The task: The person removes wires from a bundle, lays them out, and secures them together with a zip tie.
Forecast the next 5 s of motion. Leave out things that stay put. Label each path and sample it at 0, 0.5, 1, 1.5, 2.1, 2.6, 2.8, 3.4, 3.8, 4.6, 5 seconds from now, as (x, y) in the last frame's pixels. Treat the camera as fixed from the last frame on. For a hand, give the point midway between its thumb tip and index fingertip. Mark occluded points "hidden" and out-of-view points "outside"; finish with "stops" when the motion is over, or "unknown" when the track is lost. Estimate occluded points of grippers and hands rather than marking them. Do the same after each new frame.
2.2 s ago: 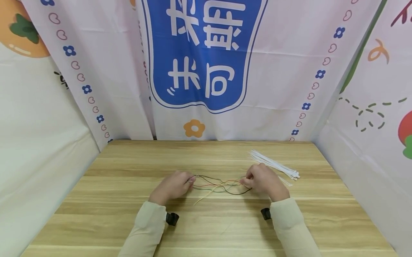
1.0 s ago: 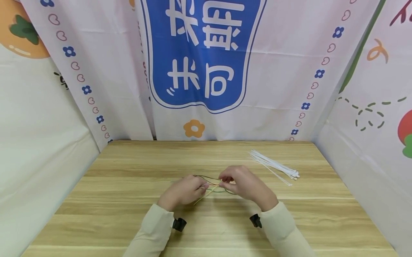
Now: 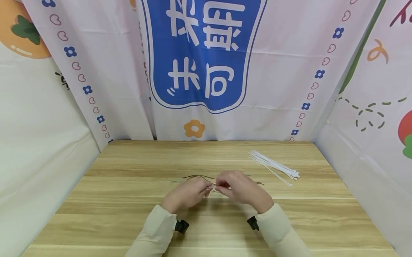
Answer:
left hand: (204, 191) (202, 191) (201, 191) (186, 182) (181, 179) (180, 179) (179, 178) (177, 178) (175, 179) (172, 181) (172, 183)
right hand: (210, 190) (212, 189) (215, 185) (231, 178) (234, 177) (236, 176) (236, 176) (239, 174) (240, 173) (242, 174) (244, 177)

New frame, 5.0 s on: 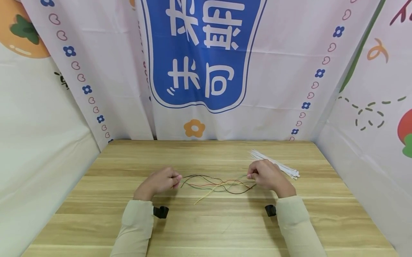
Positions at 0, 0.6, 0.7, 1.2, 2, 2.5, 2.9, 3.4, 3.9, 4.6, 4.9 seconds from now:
left hand: (172, 182) (177, 183) (178, 183) (179, 183) (189, 182) (202, 183) (205, 182) (205, 185) (204, 187) stops
right hand: (244, 176) (242, 180) (243, 180) (243, 183) (254, 172) (271, 172) (278, 179) (279, 181) (280, 180) (282, 179) (283, 176)

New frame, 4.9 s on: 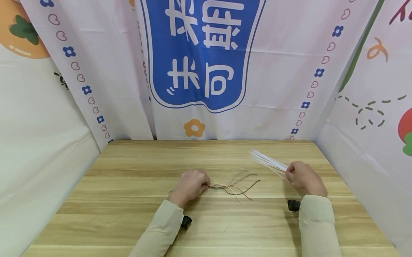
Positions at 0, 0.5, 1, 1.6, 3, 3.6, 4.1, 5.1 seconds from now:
white zip tie: (272, 166) (269, 164) (263, 162) (255, 166) (224, 187) (219, 190) (215, 188) (214, 182)
left hand: (202, 187) (202, 186) (202, 186) (202, 186) (202, 186) (201, 187) (203, 190) (204, 168)
right hand: (283, 176) (277, 168) (271, 162) (263, 163) (231, 196) (221, 202) (218, 200) (216, 198)

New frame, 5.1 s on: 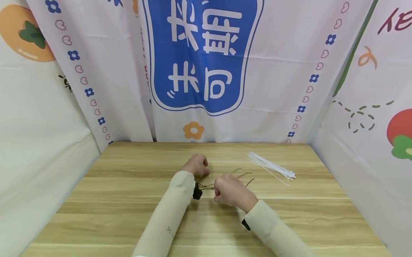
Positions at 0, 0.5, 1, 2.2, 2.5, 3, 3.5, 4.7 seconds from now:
right hand: (214, 199) (213, 199) (211, 198) (206, 173) (206, 169) stops

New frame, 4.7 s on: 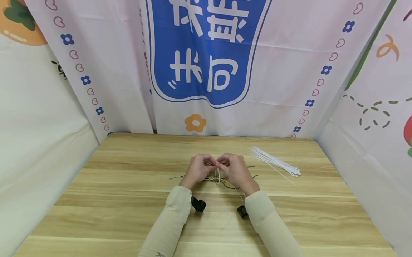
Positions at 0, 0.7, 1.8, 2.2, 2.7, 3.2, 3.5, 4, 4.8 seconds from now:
white zip tie: (219, 176) (218, 176) (218, 177) (218, 177) (219, 177) (218, 173) (218, 175) (217, 168) (219, 163)
left hand: (212, 166) (213, 166) (216, 166) (215, 168) (214, 170) (214, 173) (214, 173) (213, 176) (212, 179)

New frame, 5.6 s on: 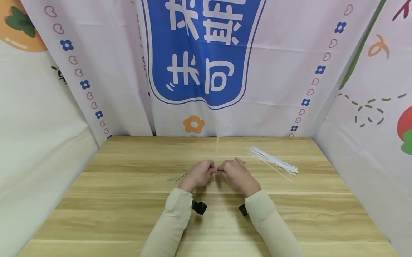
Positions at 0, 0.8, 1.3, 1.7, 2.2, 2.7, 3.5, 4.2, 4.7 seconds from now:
bundle of thin colored wires: (216, 172) (213, 174) (212, 175) (212, 176) (213, 178) (214, 178) (210, 178) (211, 186) (212, 187)
white zip tie: (217, 151) (213, 152) (214, 150) (215, 152) (214, 155) (217, 157) (212, 169) (213, 172) (214, 173)
left hand: (208, 172) (203, 177) (191, 178) (182, 178) (183, 181) (174, 180) (170, 181) (176, 190) (176, 189)
right hand: (213, 176) (219, 174) (222, 175) (224, 176) (228, 175) (225, 179) (225, 180) (230, 184) (230, 184)

